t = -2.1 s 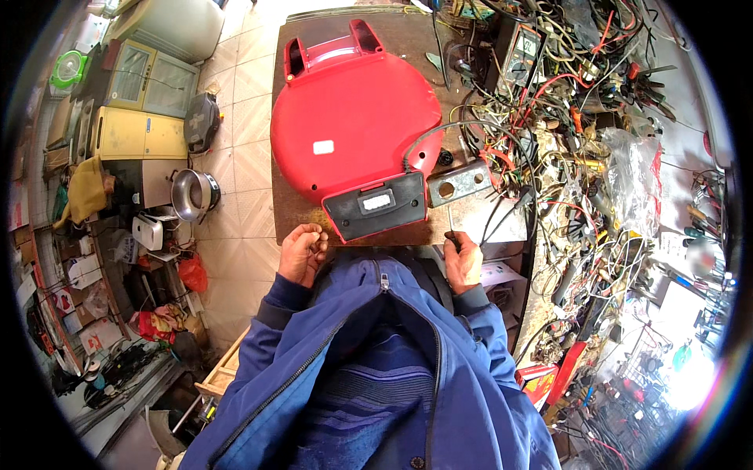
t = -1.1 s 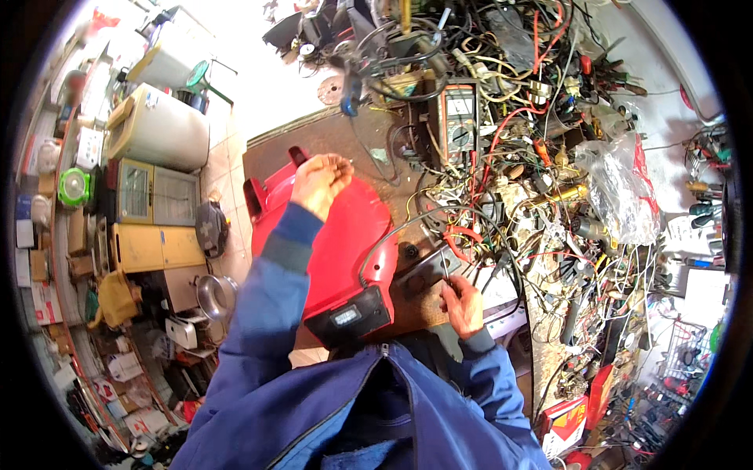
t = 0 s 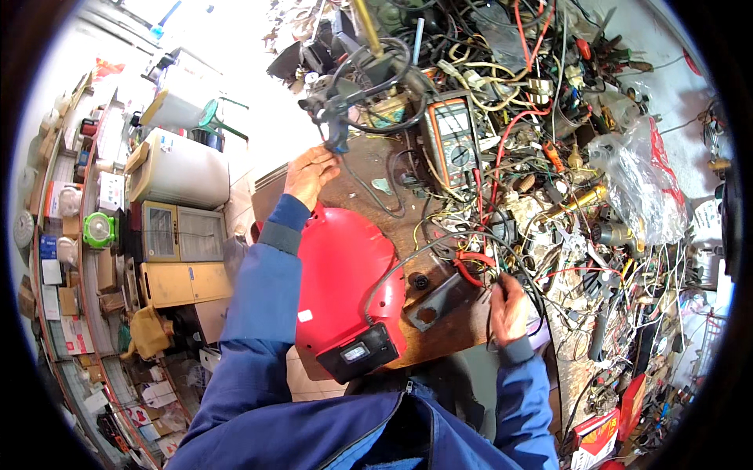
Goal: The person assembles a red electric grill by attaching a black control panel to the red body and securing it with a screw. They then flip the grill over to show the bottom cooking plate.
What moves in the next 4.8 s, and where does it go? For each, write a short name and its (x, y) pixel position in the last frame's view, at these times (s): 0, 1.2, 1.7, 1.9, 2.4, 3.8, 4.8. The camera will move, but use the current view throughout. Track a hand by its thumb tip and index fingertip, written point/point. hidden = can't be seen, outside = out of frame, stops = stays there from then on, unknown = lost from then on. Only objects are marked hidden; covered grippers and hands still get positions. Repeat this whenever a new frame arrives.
black control panel cover: (441, 301) (441, 301) (441, 295) (464, 309) (433, 344) (392, 366) (383, 367)
left hand: (324, 162)/(331, 147) (273, 280)/(277, 264) (310, 373)/(313, 365) (304, 374)/(307, 368) (340, 362)/(341, 353) (352, 390)/(340, 342) (358, 388)/(341, 342)
right hand: (497, 288)/(499, 276) (498, 256)/(510, 259) (438, 277)/(494, 266) (467, 296)/(510, 281) (449, 343)/(456, 324) (423, 363)/(409, 345) (398, 362)/(407, 343)

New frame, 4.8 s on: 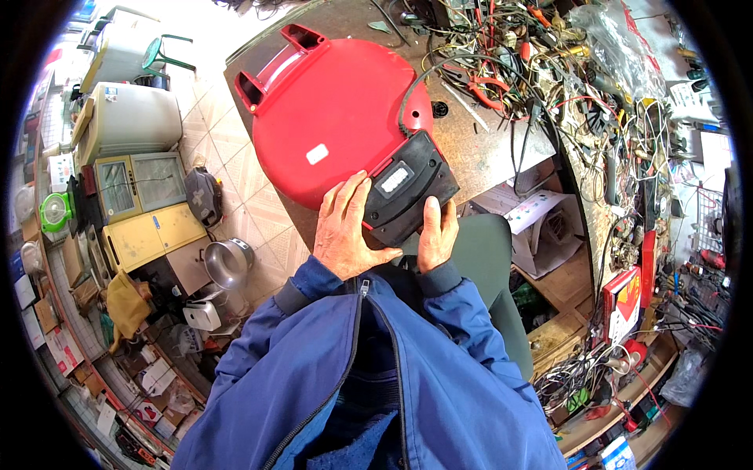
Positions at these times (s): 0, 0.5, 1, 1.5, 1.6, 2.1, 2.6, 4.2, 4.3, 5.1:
black control panel cover: (421, 208) (423, 208) (421, 209) (417, 207) (416, 206) (412, 203) (407, 199) stops
left hand: (392, 250)/(367, 179) (392, 247)/(367, 178) (393, 250)/(367, 178) (390, 245)/(366, 177) (391, 243)/(367, 176) (392, 236)/(370, 174) (387, 237)/(369, 172) (390, 242)/(370, 175) (390, 241)/(370, 175) (384, 236)/(369, 172)
right hand: (437, 198)/(434, 184) (436, 197)/(441, 181) (433, 202)/(438, 186) (427, 197)/(435, 178) (425, 196)/(434, 177) (422, 195)/(428, 178) (419, 191)/(419, 182) (402, 204)/(404, 194) (403, 203)/(405, 193) (461, 194)/(451, 195)

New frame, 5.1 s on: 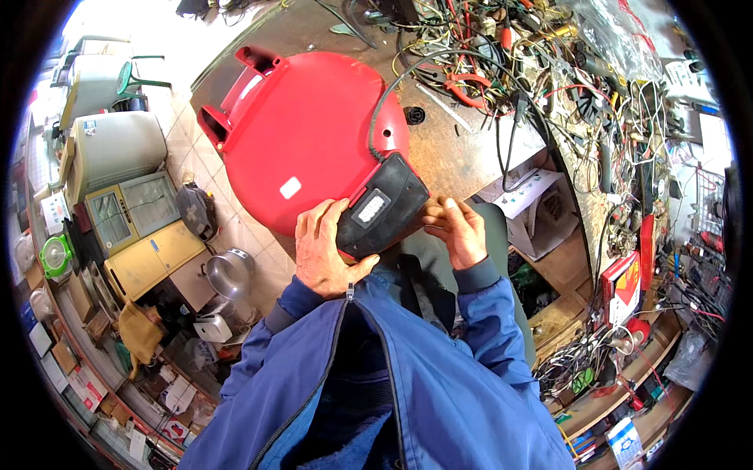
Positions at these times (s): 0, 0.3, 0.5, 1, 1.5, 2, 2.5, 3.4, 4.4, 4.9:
red electric grill: (314, 143) (316, 141) (317, 138) (315, 142) (320, 140) (323, 138) (337, 195) (341, 209) (340, 212) (333, 223)
black control panel cover: (393, 216) (388, 216) (386, 213) (383, 216) (381, 208) (394, 223) (377, 203) (381, 203) (382, 206) (387, 215)
round black and silver knob: (414, 115) (414, 115) (414, 115) (417, 118) (424, 112) (441, 135) (436, 160) (431, 195) (416, 226) (403, 229)
left hand: (370, 257)/(345, 199) (370, 250)/(342, 194) (370, 251)/(343, 193) (370, 257)/(343, 199) (365, 249)/(339, 191) (389, 264)/(343, 220) (346, 230)/(326, 202) (362, 234)/(332, 209) (363, 233)/(334, 216) (358, 240)/(335, 219)
right hand: (446, 203)/(437, 202) (459, 215)/(457, 224) (465, 199)/(466, 211) (411, 138)/(425, 114) (408, 120)/(424, 105) (436, 150)/(446, 126) (426, 156)/(428, 134) (420, 196)/(418, 171) (417, 219)/(410, 197) (401, 221)/(404, 198)

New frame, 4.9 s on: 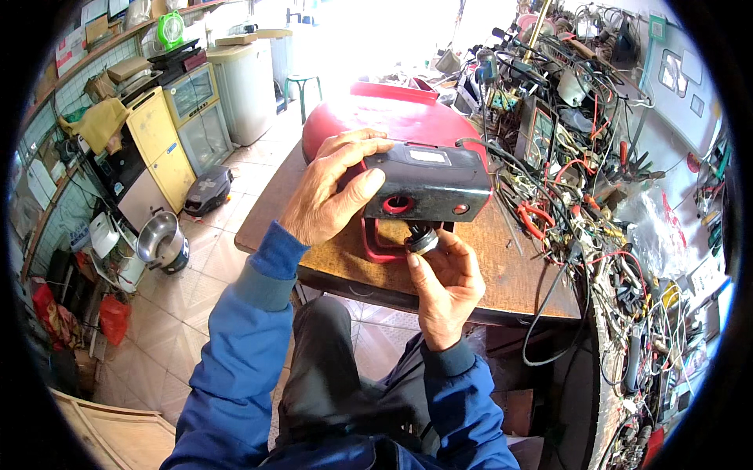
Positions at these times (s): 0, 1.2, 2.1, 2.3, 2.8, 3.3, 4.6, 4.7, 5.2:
red electric grill: (394, 127) (386, 121) (381, 119) (382, 119) (384, 118) (407, 119) (431, 127) (431, 126) (415, 119)
black control panel cover: (428, 195) (430, 188) (428, 188) (428, 187) (429, 189) (428, 191) (402, 192) (404, 193) (419, 197)
round black and silver knob: (421, 240) (405, 222) (405, 219) (406, 217) (404, 214) (397, 216) (375, 211) (378, 212) (388, 216)
left hand: (381, 180)/(385, 147) (377, 179)/(387, 149) (380, 180)/(389, 150) (380, 179)/(389, 150) (394, 222)/(392, 152) (388, 226)/(386, 151) (376, 232)/(374, 146) (383, 235)/(371, 146) (384, 241)/(382, 150)
right hand: (410, 259)/(439, 230) (392, 239)/(425, 220) (384, 233)/(422, 219) (384, 232)/(423, 216) (388, 230)/(424, 211) (381, 233)/(412, 215) (390, 238)/(401, 212) (387, 238)/(400, 212) (394, 235)/(405, 213)

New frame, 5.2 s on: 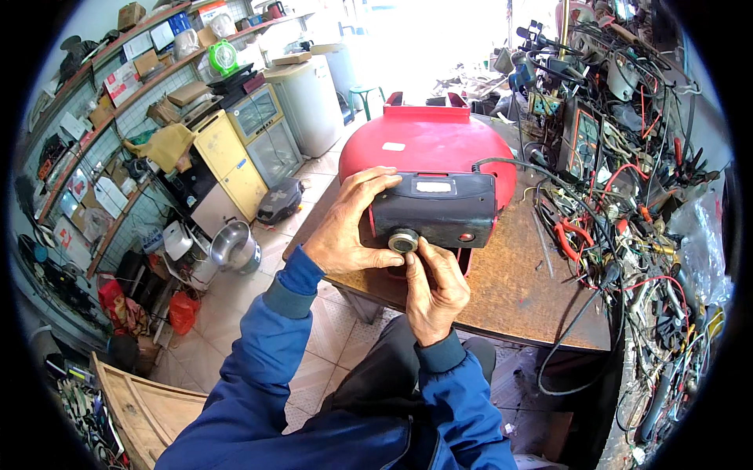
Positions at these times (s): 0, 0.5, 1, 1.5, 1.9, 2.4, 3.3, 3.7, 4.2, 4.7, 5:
red electric grill: (426, 148) (406, 150) (399, 151) (393, 152) (393, 154) (397, 151) stops
left hand: (400, 263)/(396, 181) (405, 254)/(401, 186) (405, 245)/(403, 186) (404, 244)/(403, 188) (404, 242)/(403, 187) (404, 243)/(402, 189) (407, 242)/(402, 187) (408, 240)/(402, 189) (401, 239)/(400, 187) (401, 242)/(404, 190) (400, 267)/(402, 191)
right hand: (410, 258)/(419, 239) (409, 257)/(429, 242) (400, 251)/(429, 238) (402, 250)/(427, 236) (402, 249)/(430, 232) (400, 246)/(421, 232) (404, 252)/(424, 231) (406, 254)/(426, 238) (403, 252)/(421, 236) (403, 252)/(422, 236) (416, 262)/(438, 233)

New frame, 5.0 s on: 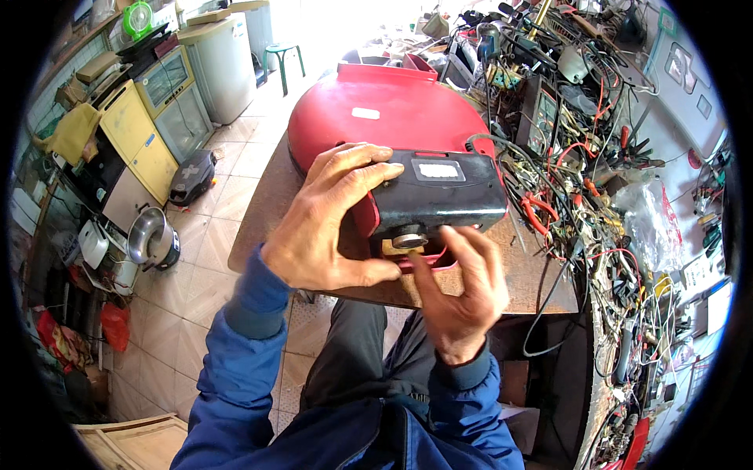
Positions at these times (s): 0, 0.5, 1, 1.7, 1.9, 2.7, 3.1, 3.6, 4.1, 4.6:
red electric grill: (388, 120) (398, 118) (399, 120) (379, 118) (378, 119) (385, 118) (392, 118) (393, 119) (410, 118) (420, 121)
left hand: (394, 265)/(396, 173) (410, 251)/(390, 169) (410, 254)/(388, 174) (394, 217)/(394, 170) (394, 217)/(393, 169) (393, 217)/(391, 170) (392, 216)/(391, 171) (401, 241)/(393, 170) (407, 247)/(381, 148) (405, 246)/(374, 153)
right hand: (412, 257)/(449, 226) (418, 247)/(456, 175) (415, 251)/(459, 181) (392, 244)/(430, 227) (391, 245)/(429, 228) (389, 243)/(425, 226) (388, 237)/(424, 225) (394, 247)/(423, 224) (390, 245)/(426, 232) (382, 246)/(423, 230)

